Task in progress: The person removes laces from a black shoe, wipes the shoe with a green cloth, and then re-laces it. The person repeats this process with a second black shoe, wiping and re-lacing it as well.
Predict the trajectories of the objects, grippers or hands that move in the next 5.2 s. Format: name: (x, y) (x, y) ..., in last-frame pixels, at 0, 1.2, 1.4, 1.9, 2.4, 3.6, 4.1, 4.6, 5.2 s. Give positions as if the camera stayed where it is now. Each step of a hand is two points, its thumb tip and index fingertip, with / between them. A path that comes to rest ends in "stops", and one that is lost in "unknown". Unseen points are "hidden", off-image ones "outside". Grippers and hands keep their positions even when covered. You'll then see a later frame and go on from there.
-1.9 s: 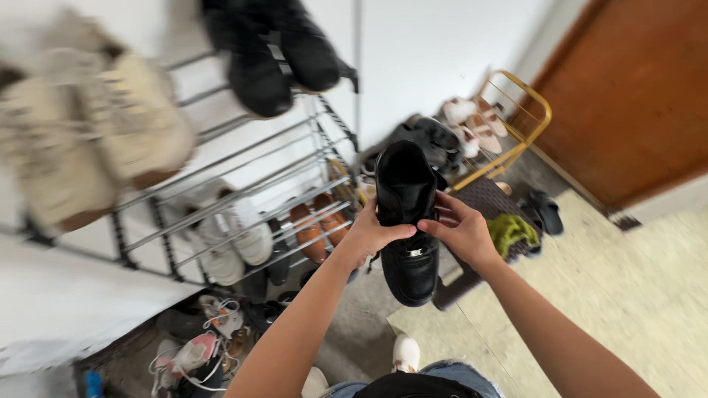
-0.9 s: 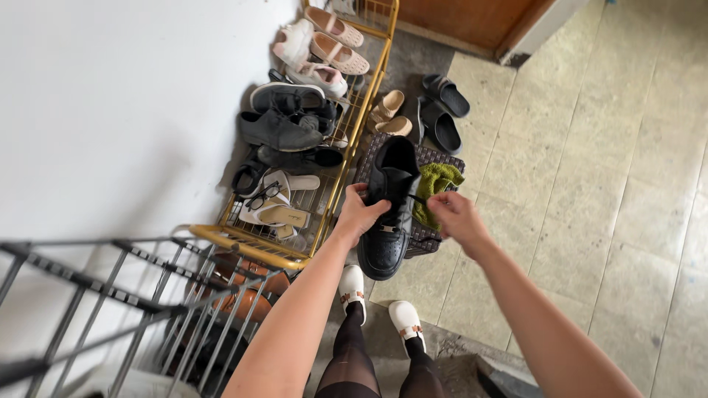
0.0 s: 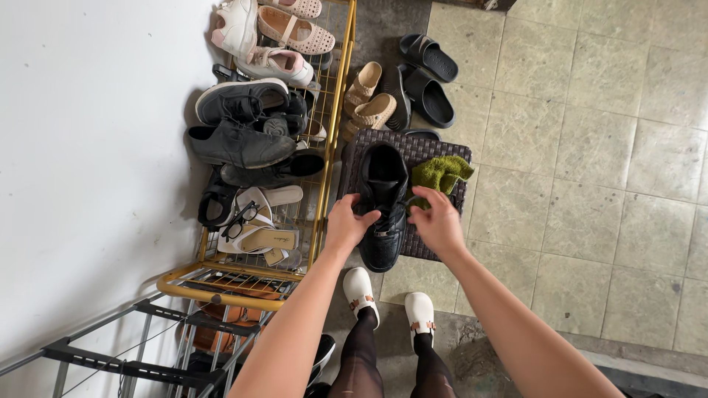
black lace-up sneaker: (382, 207) (378, 222) (380, 253) (376, 245) (374, 252) (396, 316) (392, 298) stops
dark brown woven plastic stool: (409, 193) (409, 193) (409, 193) (409, 193) (405, 208) (411, 282) (416, 287) (416, 266) (400, 284)
left hand: (377, 215)/(357, 198) (326, 243)/(320, 249) (325, 273)/(322, 278) (343, 303)/(339, 301) (340, 305)/(338, 306) (327, 334)/(330, 327) (349, 287)/(353, 294) (344, 276)/(342, 287) (334, 275)/(331, 264)
right hand: (414, 209)/(416, 192) (442, 229)/(448, 225) (460, 257)/(461, 249) (452, 257)/(427, 265) (413, 237)/(404, 234) (400, 298)/(418, 292) (462, 277)/(481, 271) (439, 259)/(473, 242) (406, 251)/(416, 236)

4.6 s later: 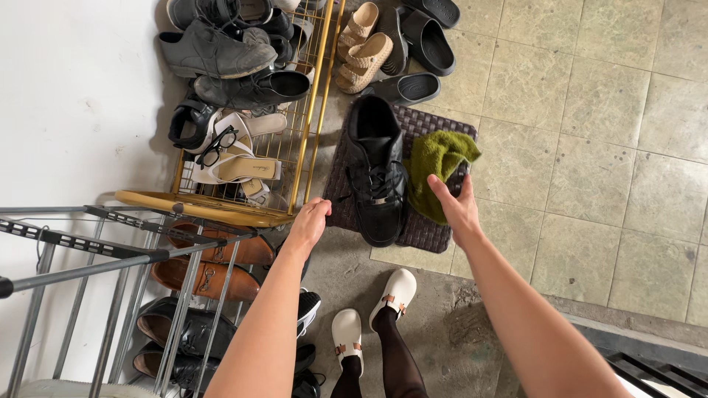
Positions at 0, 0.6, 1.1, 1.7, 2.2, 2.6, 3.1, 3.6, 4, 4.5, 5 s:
black lace-up sneaker: (376, 170) (376, 170) (354, 174) (348, 184) (353, 203) (356, 203) (336, 210) (336, 214) (327, 217) (335, 200) (344, 170)
dark brown woven plastic stool: (405, 179) (386, 171) stops
left hand: (326, 204)/(324, 218) (311, 182)/(309, 172) (275, 159)/(290, 181) (344, 235)/(347, 224) (295, 121)/(296, 103) (307, 59)/(310, 44) (327, 140)/(317, 61) (319, 143)/(345, 129) (311, 182)/(334, 183) (233, 148)/(251, 152) (320, 164)/(321, 152)
right hand: (432, 180)/(470, 173) (395, 168)/(407, 156) (400, 161)/(381, 158) (436, 187)/(424, 180) (475, 190)/(455, 182) (488, 178)/(465, 171) (497, 168)/(485, 148) (516, 168)/(484, 144) (504, 259)/(476, 221) (454, 205)/(442, 192) (368, 169)/(369, 171)

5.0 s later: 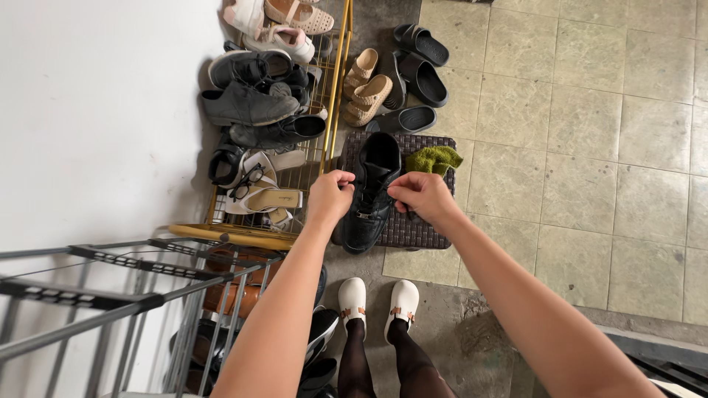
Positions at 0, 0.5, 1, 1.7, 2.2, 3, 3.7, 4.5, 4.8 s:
left hand: (350, 188)/(351, 178) (367, 177)/(358, 175) (361, 176)/(357, 173) (364, 173)/(359, 172) (251, 163)/(250, 167) (323, 164)/(325, 169) (358, 175)/(360, 166) (301, 208)/(301, 192) (288, 243)/(288, 220)
right hand: (392, 190)/(391, 192) (379, 176)/(379, 178) (371, 173)/(374, 173) (370, 170)/(370, 168) (406, 154)/(392, 165) (404, 175)/(394, 170) (392, 184)/(383, 169) (366, 216)/(361, 202) (340, 242)/(331, 223)

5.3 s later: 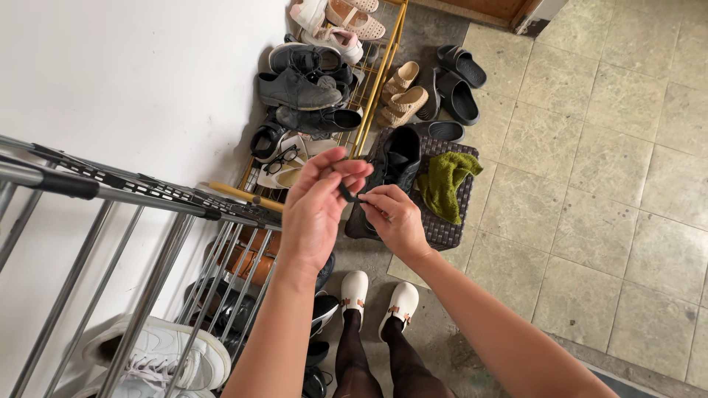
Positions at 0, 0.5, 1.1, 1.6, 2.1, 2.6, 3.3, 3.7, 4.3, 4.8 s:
left hand: (333, 171)/(342, 150) (391, 168)/(395, 148) (423, 174)/(425, 174) (399, 162)/(396, 161) (406, 161)/(405, 161) (404, 166)/(404, 166) (401, 164)/(404, 163) (411, 163)/(412, 164) (371, 145)/(376, 144) (376, 172)/(377, 163)
right hand: (364, 207)/(362, 195) (410, 198)/(409, 192) (471, 174)/(456, 169) (415, 168)/(422, 172) (421, 168)/(421, 167) (421, 167)/(419, 167) (417, 178)/(417, 169) (420, 171)/(417, 171) (517, 192)/(519, 196) (417, 172)/(419, 170)

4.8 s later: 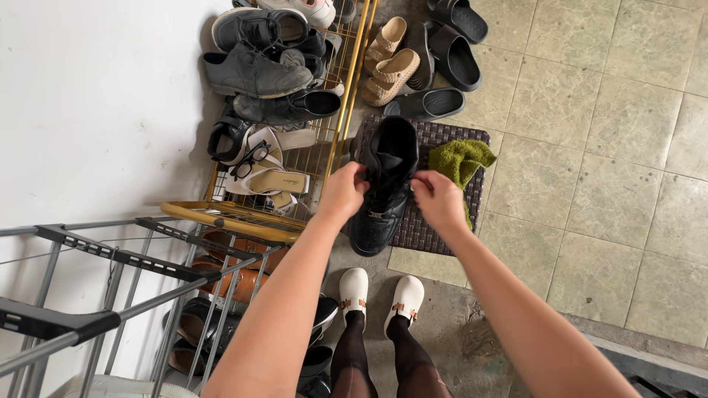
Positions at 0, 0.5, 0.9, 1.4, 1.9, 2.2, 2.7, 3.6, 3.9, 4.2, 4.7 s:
black lace-up sneaker: (385, 185) (383, 187) (386, 183) (381, 188) (383, 191) (383, 189) (382, 189) (379, 188) (376, 198) (379, 209) (379, 216)
left hand: (362, 184)/(362, 170) (352, 175)/(354, 172) (365, 184)/(364, 179) (363, 174)/(360, 176) (343, 199)/(336, 188) (343, 203)/(338, 194) (361, 177)/(361, 164) (355, 178)/(356, 175) (355, 206)/(347, 209) (391, 225)/(380, 218) (418, 186)/(422, 196)
right hand: (414, 183)/(416, 177) (437, 191)/(440, 189) (404, 181)/(415, 165) (407, 182)/(412, 172) (399, 182)/(398, 174) (389, 191)/(389, 180) (429, 168)/(429, 162) (406, 183)/(410, 180) (418, 219)/(421, 221) (444, 194)/(439, 154) (410, 243)/(404, 228)

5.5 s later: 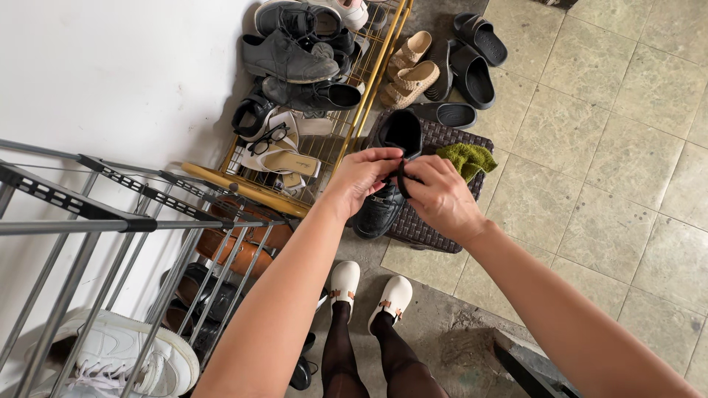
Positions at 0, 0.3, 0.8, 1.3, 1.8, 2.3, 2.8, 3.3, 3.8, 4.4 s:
black lace-up sneaker: (387, 175) (387, 172) (389, 177) (393, 171) (392, 170) (392, 168) (390, 170) (386, 169) (385, 165) (390, 160)
left hand: (396, 159)/(400, 152) (324, 146)/(322, 136) (370, 162)/(366, 139) (382, 157)/(385, 150) (366, 149)/(366, 149) (395, 131)/(399, 140) (404, 144)/(409, 135) (400, 146)/(394, 131) (396, 147)/(386, 137) (386, 130)/(392, 145)
right hand: (404, 193)/(402, 182) (453, 172)/(450, 178) (445, 168)/(478, 151) (408, 174)/(419, 157) (427, 172)/(426, 169) (429, 145)/(417, 150) (419, 137)/(413, 131) (410, 147)/(403, 143) (401, 141)/(398, 136) (401, 140)/(406, 135)

